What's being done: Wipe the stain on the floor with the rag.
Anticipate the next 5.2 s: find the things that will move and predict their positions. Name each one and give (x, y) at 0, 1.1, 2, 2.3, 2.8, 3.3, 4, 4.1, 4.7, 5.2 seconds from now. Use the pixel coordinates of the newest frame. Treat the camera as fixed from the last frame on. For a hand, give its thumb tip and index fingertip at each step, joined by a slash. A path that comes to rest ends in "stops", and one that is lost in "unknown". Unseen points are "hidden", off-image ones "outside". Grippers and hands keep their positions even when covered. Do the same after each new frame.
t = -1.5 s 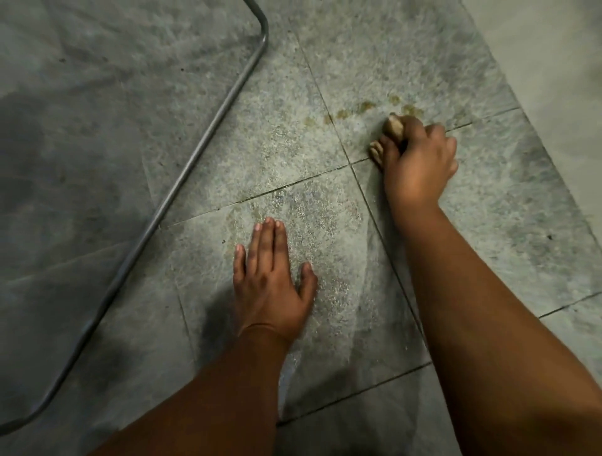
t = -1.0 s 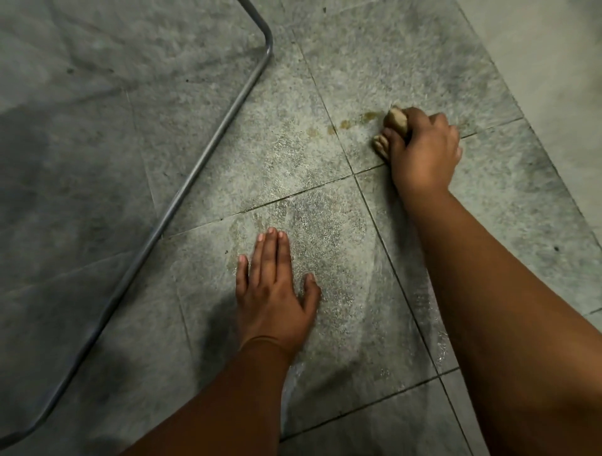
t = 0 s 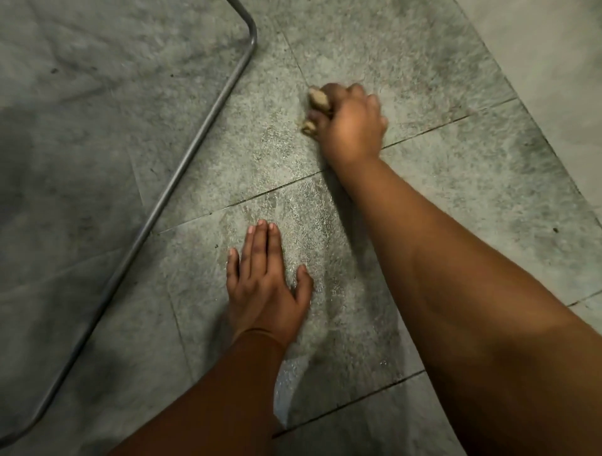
brown cloth rag: (319, 109) (323, 162) (382, 215) (389, 233) (373, 419) (428, 407) (419, 400) (431, 424) (456, 449) outside
left hand: (298, 264)/(268, 225) (300, 265)/(270, 224) (300, 265)/(269, 223) (301, 266)/(269, 224) (302, 293)/(288, 256) (400, 393)/(397, 393) (387, 382)/(396, 370) (404, 391)/(408, 368) (415, 400)/(402, 371) (482, 343)/(488, 343)
right hand: (315, 109)/(321, 93) (307, 171)/(326, 157) (384, 215)/(394, 193) (386, 236)/(398, 216) (362, 421)/(372, 384) (471, 388)/(456, 374) (436, 409)/(429, 385) (454, 423)/(447, 427) outside/(488, 433) outside

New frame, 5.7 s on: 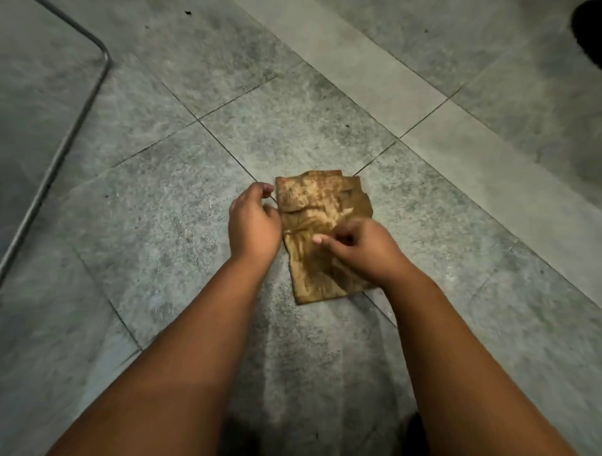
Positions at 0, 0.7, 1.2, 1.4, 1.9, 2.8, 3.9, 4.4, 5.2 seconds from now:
brown cloth rag: (322, 230) (348, 204) (359, 210) (366, 205) (360, 207) (299, 258) (206, 298) (185, 220) (162, 250)
left hand: (265, 206)/(272, 190) (274, 235)/(278, 212) (281, 240)/(279, 219) (289, 241)/(282, 215) (289, 248)/(282, 218) (204, 270)/(190, 242) (108, 282)/(91, 251) (91, 279)/(74, 251) (83, 254)/(71, 231)
right hand: (314, 238)/(332, 254) (339, 206)/(339, 185) (353, 212)/(356, 190) (357, 211)/(361, 190) (349, 202)/(351, 180) (286, 267)/(279, 243) (200, 324)/(169, 299) (182, 230)/(159, 205) (157, 265)/(130, 242)

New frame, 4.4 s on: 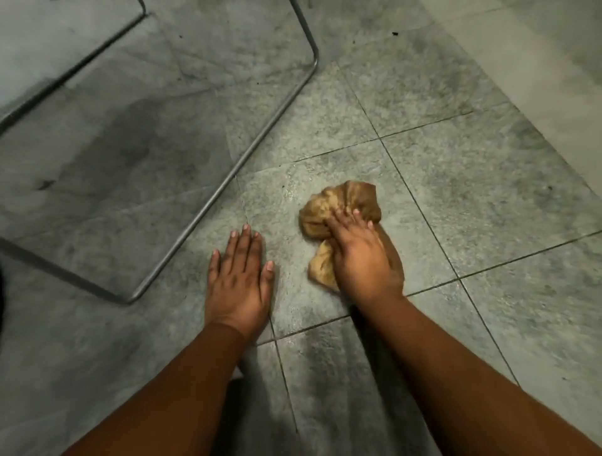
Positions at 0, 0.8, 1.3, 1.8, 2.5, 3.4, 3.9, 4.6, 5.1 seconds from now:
brown cloth rag: (347, 233) (317, 254) (307, 188) (399, 195) (331, 261) (374, 247) (351, 162) (351, 137) (402, 142)
left hand: (267, 262)/(255, 229) (260, 234)/(253, 209) (260, 236)/(251, 210) (259, 236)/(252, 210) (259, 237)/(246, 215) (336, 212)/(325, 187) (304, 186)/(294, 166) (304, 192)/(294, 171) (304, 192)/(295, 171)
right hand: (340, 242)/(329, 212) (308, 266)/(294, 236) (302, 193)/(289, 173) (397, 202)/(390, 182) (340, 259)/(322, 225) (369, 252)/(359, 222) (348, 155)/(339, 132) (332, 129)/(344, 111) (404, 137)/(406, 119)

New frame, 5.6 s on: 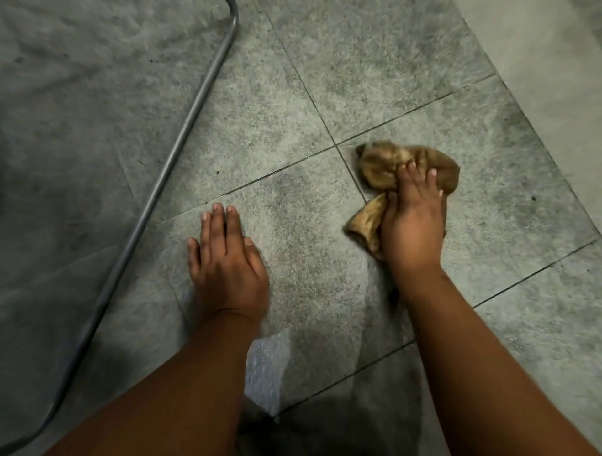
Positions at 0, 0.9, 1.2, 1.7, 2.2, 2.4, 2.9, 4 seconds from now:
brown cloth rag: (400, 195) (472, 199) (474, 255) (455, 370) (464, 367) (468, 378) (491, 375) outside
left hand: (243, 241)/(226, 209) (244, 242)/(228, 209) (243, 241)/(227, 209) (362, 324)/(354, 295) (451, 354)/(407, 330) (460, 358)/(437, 350) (473, 382)/(493, 329) outside
right hand: (397, 192)/(405, 166) (472, 199)/(481, 176) (468, 261)/(478, 233) (458, 379)/(470, 348) (492, 380)/(497, 374) (507, 378)/(505, 374) (501, 411)/(546, 327) outside

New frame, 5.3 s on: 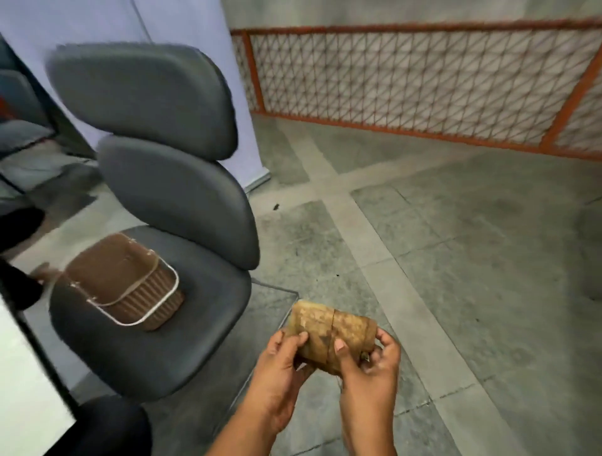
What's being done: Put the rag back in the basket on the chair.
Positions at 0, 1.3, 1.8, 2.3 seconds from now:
brown cloth rag: (329, 335) (94, 260) (130, 288) (130, 291)
left hand: (312, 342)/(310, 338) (64, 266)/(59, 262) (82, 289)/(79, 288) (75, 281)/(67, 289)
right hand: (337, 339)/(368, 326) (107, 258)/(110, 250) (135, 281)/(141, 281) (138, 280)/(130, 281)

